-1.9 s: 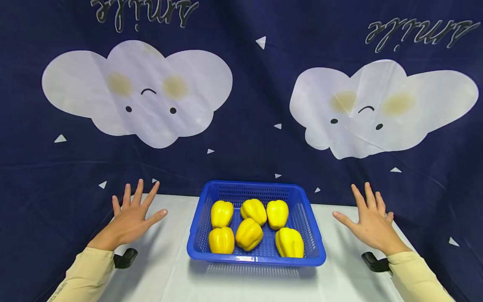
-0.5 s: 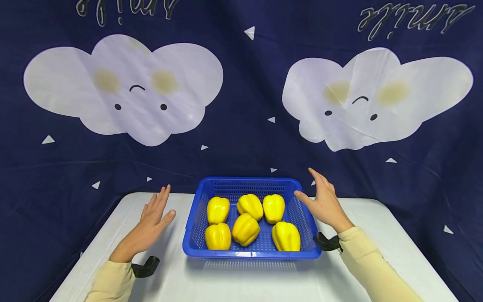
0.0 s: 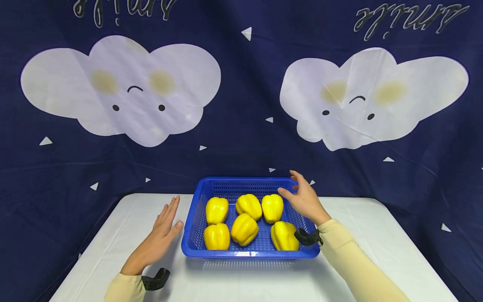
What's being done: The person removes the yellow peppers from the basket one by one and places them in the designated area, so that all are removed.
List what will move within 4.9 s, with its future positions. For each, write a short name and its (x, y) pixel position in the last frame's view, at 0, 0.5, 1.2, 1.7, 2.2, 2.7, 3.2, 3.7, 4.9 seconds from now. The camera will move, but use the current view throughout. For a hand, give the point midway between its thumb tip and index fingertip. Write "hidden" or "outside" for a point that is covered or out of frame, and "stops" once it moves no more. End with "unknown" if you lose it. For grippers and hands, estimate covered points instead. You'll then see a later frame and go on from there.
yellow bell pepper: (272, 208) (272, 208) (272, 208) (272, 208) (270, 207) (270, 207) (271, 203) (275, 199) (287, 194)
right hand: (287, 181) (275, 185) (271, 195) (271, 203) (271, 207) (270, 208) (271, 202) (275, 197) (288, 191)

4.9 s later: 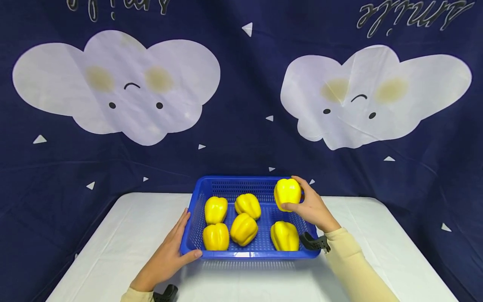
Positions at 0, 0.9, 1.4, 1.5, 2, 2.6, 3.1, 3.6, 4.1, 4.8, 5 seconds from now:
yellow bell pepper: (288, 194) (307, 192) (315, 192) (317, 192) (320, 195) (319, 202) (319, 207) stops
right hand: (288, 190) (309, 189) (319, 188) (321, 189) (323, 192) (322, 200) (320, 203) (319, 207) (319, 208) (324, 200) (325, 193)

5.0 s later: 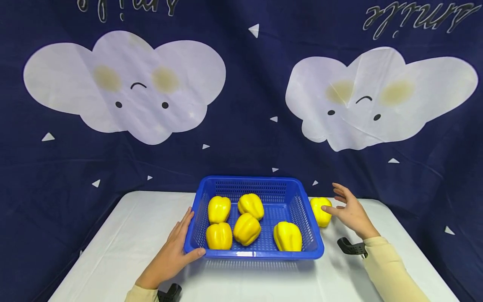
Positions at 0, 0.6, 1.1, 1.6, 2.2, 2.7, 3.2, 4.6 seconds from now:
yellow bell pepper: (251, 206) (251, 206) (251, 206) (251, 206) (251, 206) (250, 205) (250, 206) (260, 197)
right hand: (329, 195) (301, 184) (273, 183) (256, 188) (253, 203) (255, 208) (255, 209) (262, 197)

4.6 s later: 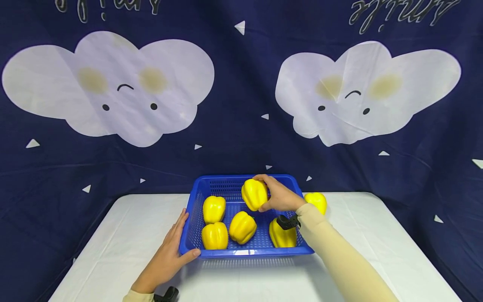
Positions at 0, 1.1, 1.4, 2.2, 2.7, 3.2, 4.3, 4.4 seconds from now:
yellow bell pepper: (254, 195) (269, 196) (276, 194) (297, 190) (311, 189) (323, 193) (338, 199) (338, 199)
right hand: (257, 195) (270, 196) (277, 194) (301, 189) (314, 190) (326, 193) (341, 200) (342, 200)

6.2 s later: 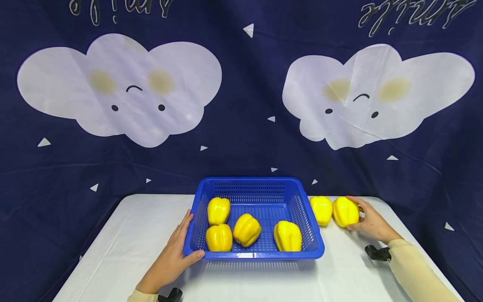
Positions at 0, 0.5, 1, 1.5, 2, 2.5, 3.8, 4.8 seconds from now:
right hand: (348, 214) (348, 214) (350, 211) (347, 200) (328, 192) (306, 188) (248, 190) (225, 198)

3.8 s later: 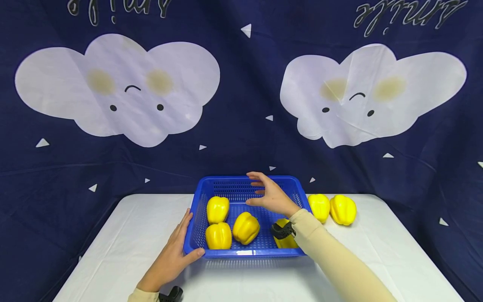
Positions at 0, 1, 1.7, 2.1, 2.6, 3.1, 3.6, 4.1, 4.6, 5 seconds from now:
yellow bell pepper: (218, 210) (218, 210) (218, 210) (217, 209) (217, 209) (216, 209) (217, 206) (221, 201) (225, 200) (230, 200)
right hand: (247, 188) (224, 197) (219, 205) (218, 209) (219, 210) (218, 210) (218, 205) (222, 201) (226, 200) (231, 200)

